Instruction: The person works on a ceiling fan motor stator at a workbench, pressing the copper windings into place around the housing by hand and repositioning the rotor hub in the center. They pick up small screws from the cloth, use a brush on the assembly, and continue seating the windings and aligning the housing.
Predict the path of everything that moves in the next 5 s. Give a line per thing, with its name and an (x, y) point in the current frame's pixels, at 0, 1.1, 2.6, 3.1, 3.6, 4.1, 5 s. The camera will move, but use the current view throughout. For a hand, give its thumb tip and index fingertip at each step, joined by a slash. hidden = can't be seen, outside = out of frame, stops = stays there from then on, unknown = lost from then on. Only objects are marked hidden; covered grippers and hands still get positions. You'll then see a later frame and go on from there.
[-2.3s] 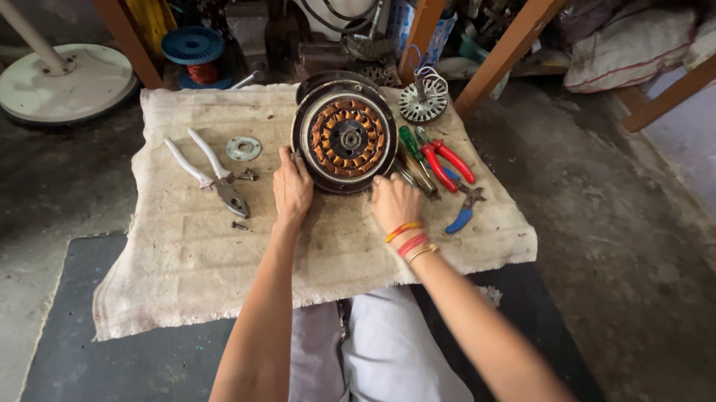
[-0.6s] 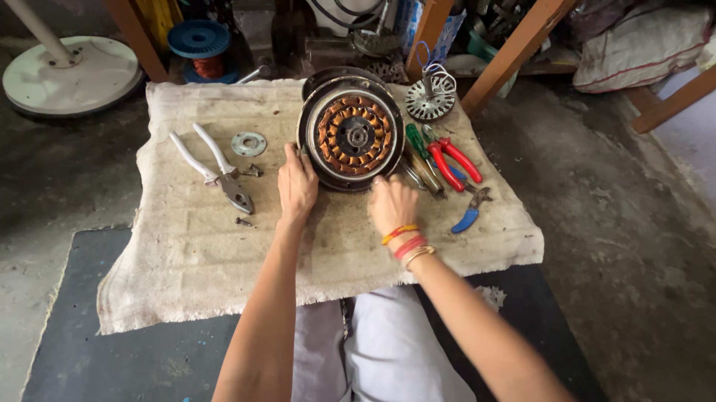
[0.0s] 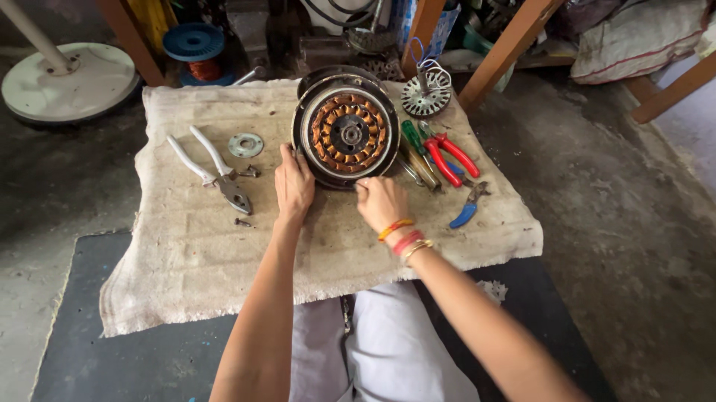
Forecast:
left hand: (299, 151)/(295, 142) (330, 179)/(320, 161) (306, 166)/(300, 156) (306, 164)/(301, 156) (306, 167)/(301, 161) (307, 167)/(301, 161) (314, 167)/(298, 148)
right hand: (363, 185)/(362, 185) (387, 175)/(386, 175) (360, 190)/(360, 188) (351, 190)/(354, 188) (369, 187)/(371, 186) (380, 185)/(377, 181) (358, 194)/(358, 186)

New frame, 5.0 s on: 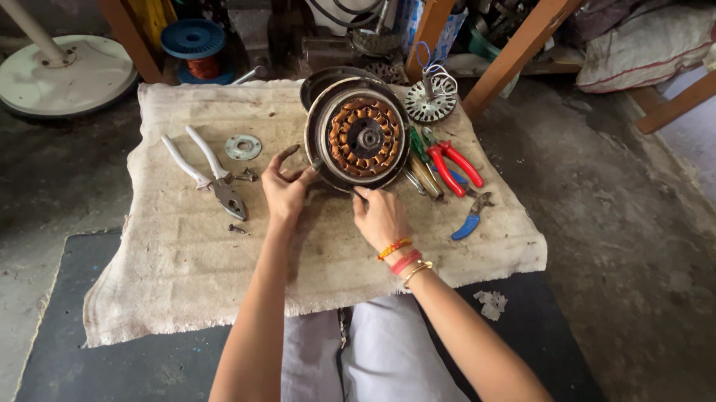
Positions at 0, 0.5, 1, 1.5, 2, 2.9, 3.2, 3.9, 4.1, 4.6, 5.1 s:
right hand: (357, 198)/(357, 190) (375, 191)/(373, 189) (392, 188)/(390, 182) (391, 180)/(390, 173) (385, 186)/(384, 182) (386, 185)/(385, 182) (391, 182)/(389, 180) (383, 186)/(382, 184) stops

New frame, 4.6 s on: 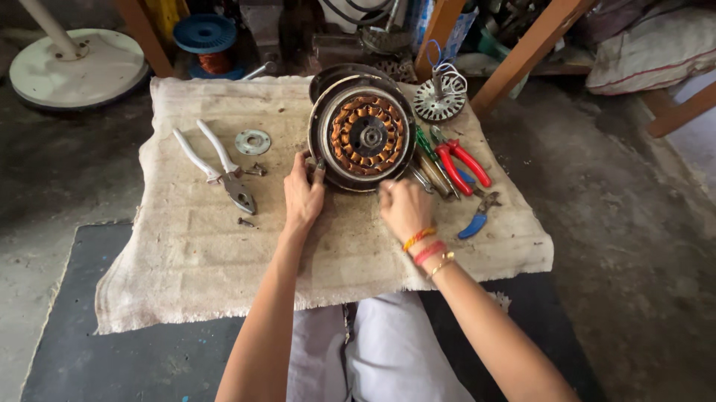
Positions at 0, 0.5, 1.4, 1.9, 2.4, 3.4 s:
ceiling fan motor housing with copper-wound stator: (362, 135) (362, 134) (361, 135) (357, 135) (344, 134) (352, 136)
left hand: (320, 169)/(313, 153) (318, 168)/(311, 152) (319, 168)/(311, 152) (314, 166)/(306, 151) (292, 147)/(286, 134) (297, 146)/(293, 137)
right hand: (390, 184)/(389, 179) (389, 185)/(388, 180) (386, 186)/(383, 181) (401, 196)/(402, 179) (404, 187)/(397, 165) (387, 194)/(380, 185)

